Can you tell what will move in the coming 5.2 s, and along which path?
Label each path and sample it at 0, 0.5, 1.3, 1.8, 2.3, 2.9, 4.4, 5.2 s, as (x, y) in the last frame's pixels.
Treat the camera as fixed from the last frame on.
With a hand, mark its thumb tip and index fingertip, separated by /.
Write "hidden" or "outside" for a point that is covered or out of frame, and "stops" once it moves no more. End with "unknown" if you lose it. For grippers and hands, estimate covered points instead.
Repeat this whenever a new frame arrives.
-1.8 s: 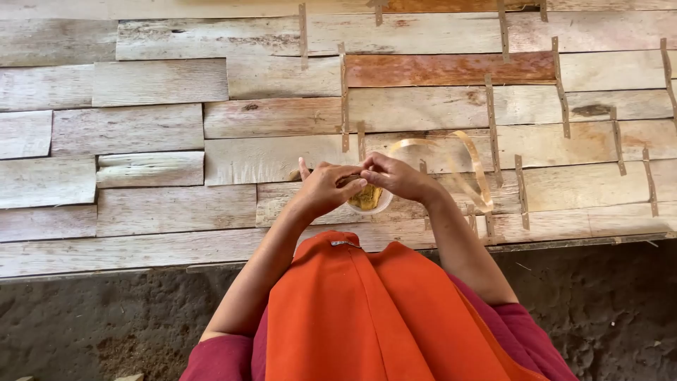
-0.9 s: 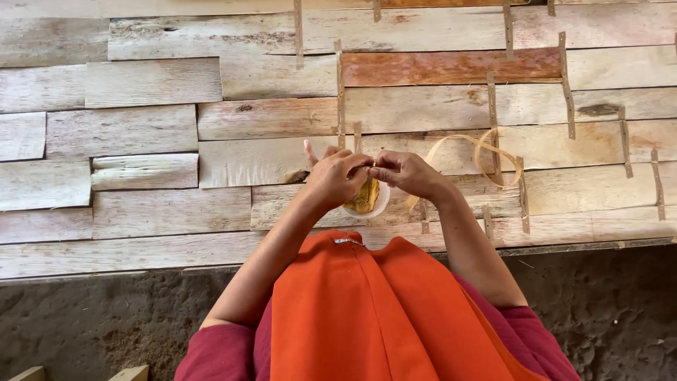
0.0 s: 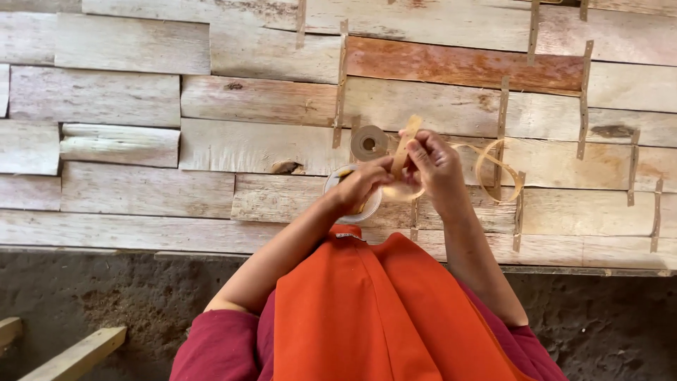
perforated brown paper tape strip: (407, 169) (367, 186) (363, 168) (313, 205) (288, 225) (218, 221) (213, 230) (219, 231)
left hand: (397, 178)/(413, 163) (329, 224)/(332, 241) (329, 202)/(332, 214) (262, 225)/(268, 263) (297, 254)/(310, 234) (203, 170)/(208, 165) (210, 168)/(215, 163) (233, 187)/(234, 164)
right hand: (412, 147)/(407, 150) (426, 135)/(423, 139) (346, 221)/(336, 186) (349, 219)/(338, 186) (272, 189)/(273, 161) (218, 235)/(221, 232) (216, 246)/(212, 250) (216, 248)/(210, 252)

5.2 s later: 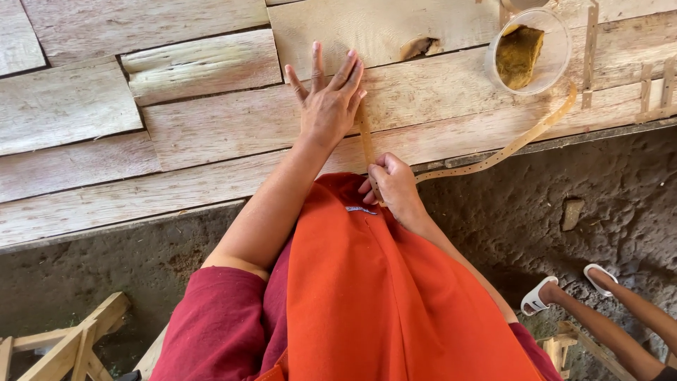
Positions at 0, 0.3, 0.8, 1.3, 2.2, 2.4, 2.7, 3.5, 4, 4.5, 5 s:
perforated brown paper tape strip: (368, 150) (368, 152) (368, 150) (425, 185) (498, 179) (493, 164) (496, 161) (469, 79) (572, 47) (554, 36) (559, 20)
left hand: (365, 92)/(362, 59) (369, 112)/(363, 60) (369, 121)/(369, 94) (374, 149)/(372, 91) (370, 149)/(351, 75) (372, 151)/(352, 75) (373, 149)/(351, 76) (418, 63)/(460, 79) (499, 86)/(492, 102) (510, 69)/(507, 88) (546, 42)/(551, 61)
right hand: (375, 170)/(371, 176) (372, 169)/(370, 177) (371, 170)/(366, 173) (369, 161)/(364, 171) (351, 78)/(391, 58) (347, 59)/(386, 36) (341, 49)/(385, 15) (446, 99)/(470, 61) (664, 9)/outside outside (489, 106)/(490, 59)

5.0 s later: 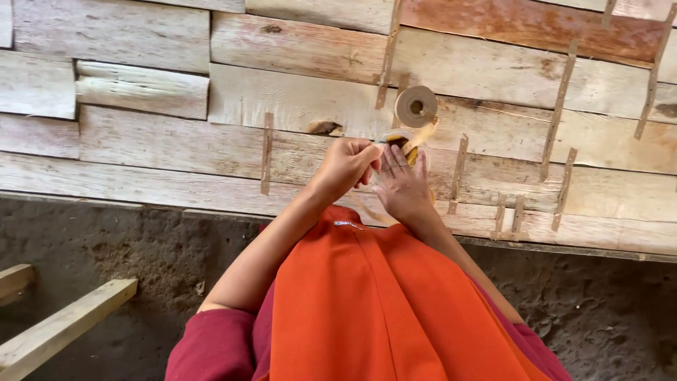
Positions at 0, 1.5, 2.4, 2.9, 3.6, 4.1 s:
perforated brown paper tape strip: (413, 142) (181, 116) (193, 98) stops
left hand: (378, 155)/(380, 170) (184, 39)/(191, 38) (207, 3)/(204, 3) (205, 17)/outside (208, 51)/outside (206, 60)/(217, 32)
right hand: (373, 190)/(379, 154) (166, 134)/(168, 146) (186, 116)/(186, 130) stops

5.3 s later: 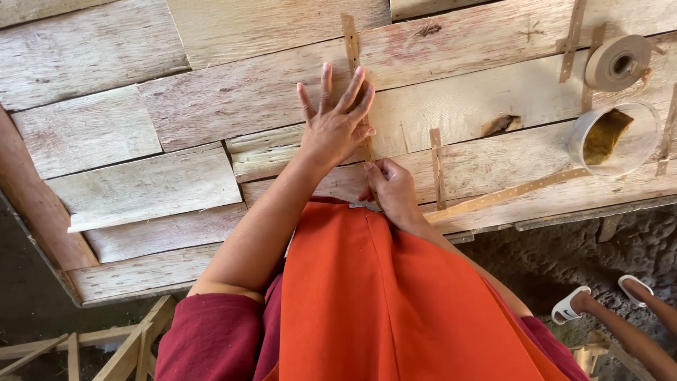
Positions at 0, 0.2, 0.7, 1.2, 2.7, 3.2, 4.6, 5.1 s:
perforated brown paper tape strip: (369, 153) (369, 156) (371, 161) (439, 217) (495, 138) (494, 139) (485, 191) (493, 174)
left hand: (374, 132)/(374, 85) (376, 141)/(376, 86) (378, 156)/(378, 90) (378, 163)/(377, 117) (379, 172)/(371, 100) (379, 171)/(370, 100) (356, 104)/(350, 69) outside
right hand: (366, 164)/(365, 177) (367, 165)/(366, 180) (364, 164)/(366, 190) (368, 181)/(366, 193) (340, 19)/outside (342, 50)/(383, 10) (373, 157)/(392, 145) (389, 141)/(397, 132)

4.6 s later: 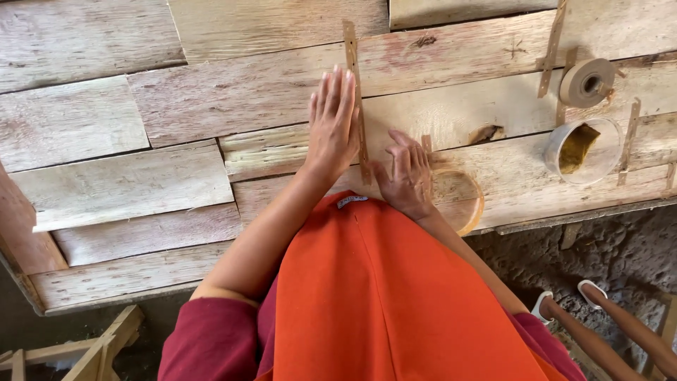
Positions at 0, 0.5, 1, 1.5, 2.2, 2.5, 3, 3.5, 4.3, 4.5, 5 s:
perforated brown paper tape strip: (476, 196) (484, 179) (431, 163) (563, 158) (609, 125) (600, 109) (578, 96) (563, 104) (448, 159) (452, 122) (412, 40)
left hand: (354, 109)/(350, 76) (428, 12)/outside (442, 85)/(458, 45) (515, 177)/(513, 183) (558, 169)/(554, 177) (549, 158)/(546, 174) (534, 148)/(532, 164) outside (439, 83)/(438, 68) (455, 72)/(459, 56) outside
right hand: (370, 161)/(388, 150) (385, 147)/(393, 138) (452, 128)/(442, 107) (656, 139)/(655, 118) outside outside (516, 167)/(518, 131) (512, 178)/(513, 131) (450, 189)/(461, 161) (445, 128)/(456, 106) (411, 63)/(407, 73)

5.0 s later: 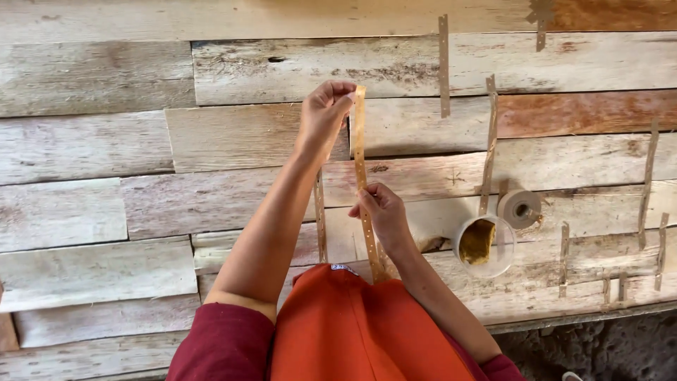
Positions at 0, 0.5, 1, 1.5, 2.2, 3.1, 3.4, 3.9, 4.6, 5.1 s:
perforated brown paper tape strip: (361, 175) (352, 157) (351, 157) (351, 158) (351, 161) (352, 162) (352, 163) (351, 174) (349, 182) (366, 173)
left hand: (352, 94)/(353, 89) (346, 81)/(347, 79) (350, 83)/(349, 80) (349, 83)/(342, 69) (353, 113)/(355, 88) (360, 130)/(362, 108) (359, 140)/(358, 116) (362, 161)/(357, 117) (361, 173)/(359, 116) (358, 173)/(359, 113)
right hand: (360, 191)/(358, 197) (353, 175)/(349, 181) (351, 172)/(349, 180) (350, 172)/(348, 180) (351, 172)/(349, 183) (350, 173)/(345, 186) (349, 172)/(344, 185) (348, 172)/(344, 186) (340, 191)/(344, 193) (344, 94)/(373, 81)

